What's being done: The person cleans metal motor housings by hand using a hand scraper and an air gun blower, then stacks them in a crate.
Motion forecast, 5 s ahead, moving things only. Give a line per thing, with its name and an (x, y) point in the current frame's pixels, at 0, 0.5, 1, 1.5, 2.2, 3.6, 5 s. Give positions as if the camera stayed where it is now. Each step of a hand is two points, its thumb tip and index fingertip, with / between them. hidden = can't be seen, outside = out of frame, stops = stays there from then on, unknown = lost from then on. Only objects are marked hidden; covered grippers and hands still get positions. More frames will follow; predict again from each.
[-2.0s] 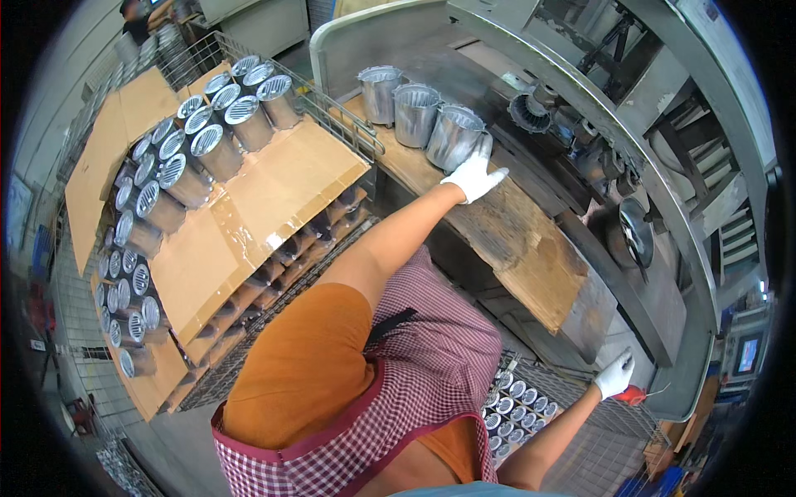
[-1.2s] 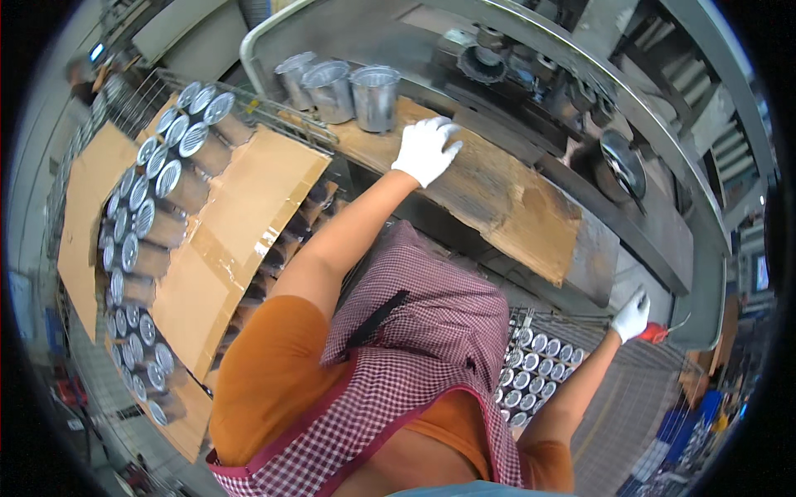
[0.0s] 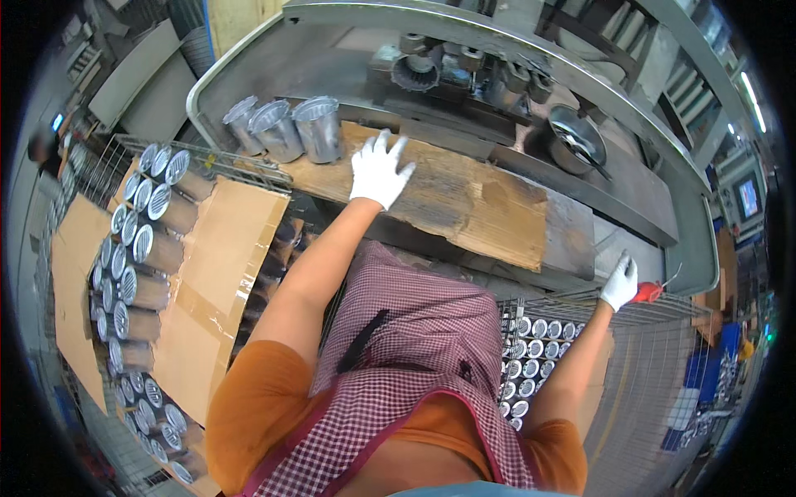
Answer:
cylindrical metal motor housing: (320, 129) (320, 129) (320, 129) (320, 129) (320, 129) (320, 129) (371, 52)
cylindrical metal motor housing: (417, 68) (417, 68) (417, 68) (417, 68) (417, 68) (475, 75) (471, 75)
left hand: (411, 164)/(399, 137) (416, 171)/(406, 152) (421, 158)/(407, 147) (411, 171)/(400, 155) unknown
right hand: (625, 255)/(628, 258) (633, 254)/(639, 252) (632, 246)/(638, 250) (625, 255)/(628, 260) (564, 176)/(566, 167) (461, 117)/(478, 124) (617, 251)/(620, 254)

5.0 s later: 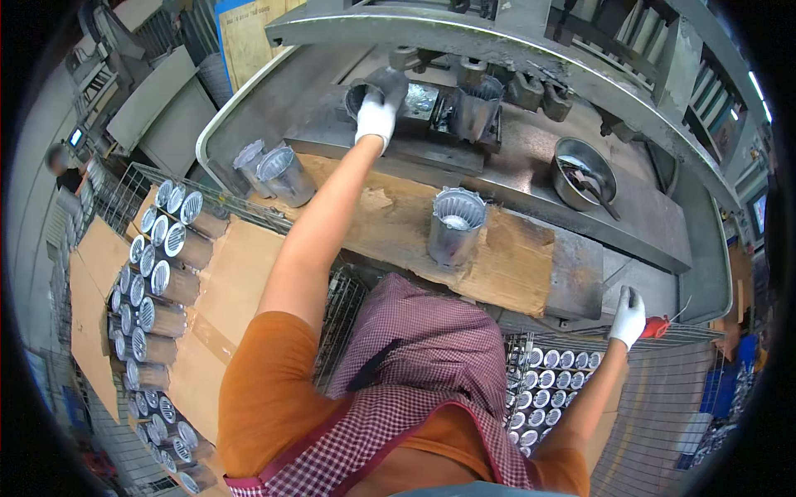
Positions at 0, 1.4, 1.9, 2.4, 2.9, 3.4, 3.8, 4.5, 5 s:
cylindrical metal motor housing: (455, 226) (510, 246) (493, 247) (484, 243) (452, 218) stops
red air blow gun: (654, 328) (537, 301) (521, 296) (510, 295) (674, 315) (650, 327) stops
dark long-handled brush: (595, 194) (595, 194) (595, 194) (595, 194) (595, 194) (595, 194) (600, 189) (587, 213) (460, 111)
left hand: (399, 89)/(384, 90) (513, 266)/(528, 241) (494, 267)/(504, 237) (490, 262)/(487, 231) (465, 226)/(439, 200) (399, 203)/(388, 198) (397, 202)/(387, 197) (402, 201)/(394, 200) (402, 200)/(397, 201)
right hand: (627, 287)/(630, 289) (515, 306)/(518, 307) (504, 302)/(518, 298) (492, 305)/(500, 295) (665, 300)/(673, 307) (616, 248)/(626, 242) (607, 196)/(610, 203) (585, 234)/(594, 221) (467, 121)/(473, 113)

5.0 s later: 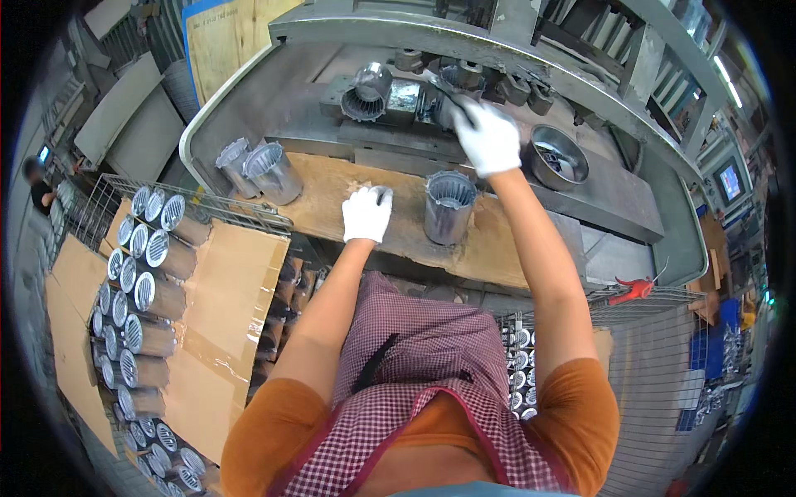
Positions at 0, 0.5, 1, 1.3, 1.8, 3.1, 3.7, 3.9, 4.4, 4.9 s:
cylindrical metal motor housing: (449, 207) (449, 207) (446, 204) (483, 208) (584, 326) (578, 395) (588, 331) stops
dark long-handled brush: (453, 101) (522, 84) (571, 165) (572, 170) stops
left hand: (388, 192)/(382, 193) (386, 193)/(379, 193) (444, 228)/(428, 208) (470, 246)/(462, 224) (553, 354)/(586, 312) (569, 248)/(575, 236) (599, 298)/(592, 283) (617, 294)/(612, 288) (578, 297)/(571, 287) (200, 214)/(197, 223)
right hand: (456, 110)/(459, 104) (529, 97)/(537, 98) (580, 174)/(582, 178) (573, 182)/(583, 176) (597, 360)/(579, 324) (576, 386)/(584, 400) (578, 356)/(585, 358) (603, 327)/(615, 325) (599, 258)/(604, 257) (612, 253)/(613, 254)

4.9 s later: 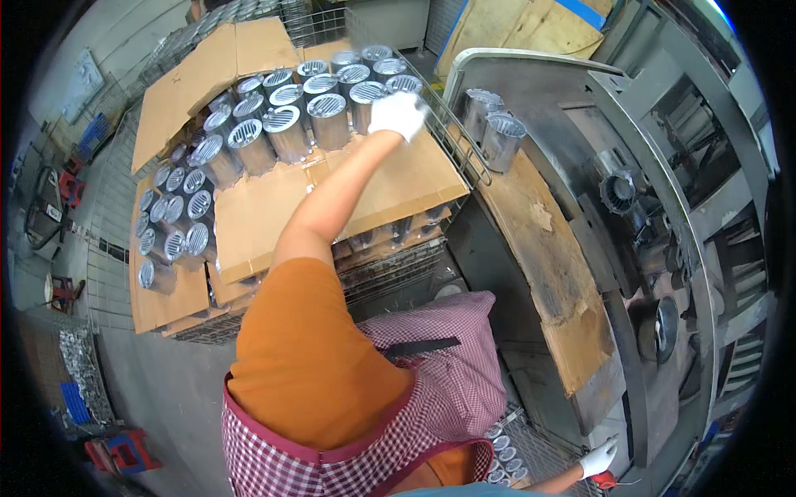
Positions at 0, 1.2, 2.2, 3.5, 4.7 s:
cylindrical metal motor housing: (404, 99) (401, 151) (392, 139) (524, 173) (524, 173)
left hand: (428, 107)/(414, 110) (400, 147)/(402, 128) (415, 128)/(400, 115) (552, 226)/(560, 200) (552, 231)/(559, 206)
right hand: (617, 436)/(614, 440) (615, 442)/(611, 447) (612, 436)/(606, 444) (627, 423)/(611, 425) (621, 426)/(608, 427)

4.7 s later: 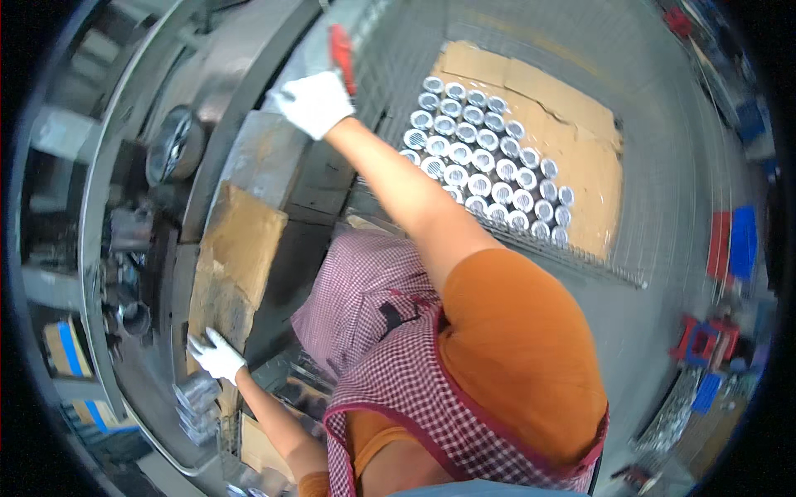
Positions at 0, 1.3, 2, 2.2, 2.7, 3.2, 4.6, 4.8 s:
cylindrical metal motor housing: (129, 318) (129, 318) (129, 318) (129, 318) (129, 318) (129, 318) (130, 346) (121, 307)
left hand: (206, 328)/(188, 333) (221, 319)/(208, 324) (221, 320)/(209, 323) (221, 320)/(211, 323) (222, 319)/(210, 321) (222, 318)/(214, 321) (133, 321)/(138, 328) (139, 299)/(136, 306)
right hand: (274, 97)/(292, 102) (295, 79)/(318, 78) (298, 77)/(323, 78) (298, 76)/(323, 78) (297, 75)/(320, 76) (297, 73)/(312, 68) (198, 302)/(181, 278) (170, 281)/(166, 257)

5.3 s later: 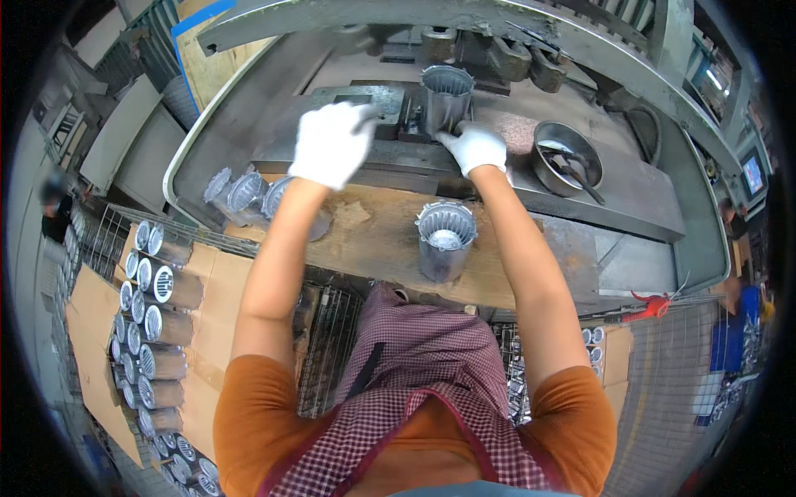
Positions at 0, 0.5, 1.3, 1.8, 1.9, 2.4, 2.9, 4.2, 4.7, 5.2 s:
cylindrical metal motor housing: (444, 241) (444, 241) (444, 241) (455, 229) (490, 243) (501, 258) (485, 252) (410, 220) stops
cylindrical metal motor housing: (296, 209) (313, 199) (337, 118) (345, 118) stops
red air blow gun: (650, 307) (650, 307) (650, 307) (651, 290) (623, 288) (523, 297) (525, 288) (660, 271) (643, 294) (643, 294)
left hand: (373, 123)/(373, 115) (300, 169)/(299, 171) (369, 123)/(345, 114) (462, 249)/(459, 203) (488, 261)/(498, 224) (502, 274)/(513, 243) (484, 264)/(496, 237) (377, 209)/(376, 187) (349, 197)/(331, 184) (357, 201)/(338, 187)
right hand: (437, 137)/(460, 138) (493, 172)/(503, 169) (623, 269)/(629, 267) (639, 283)/(646, 284) (608, 291)/(613, 283) (506, 305)/(510, 308) (505, 307)/(514, 299) (646, 268)/(652, 275) (612, 267)/(612, 267) (613, 261)/(607, 272)

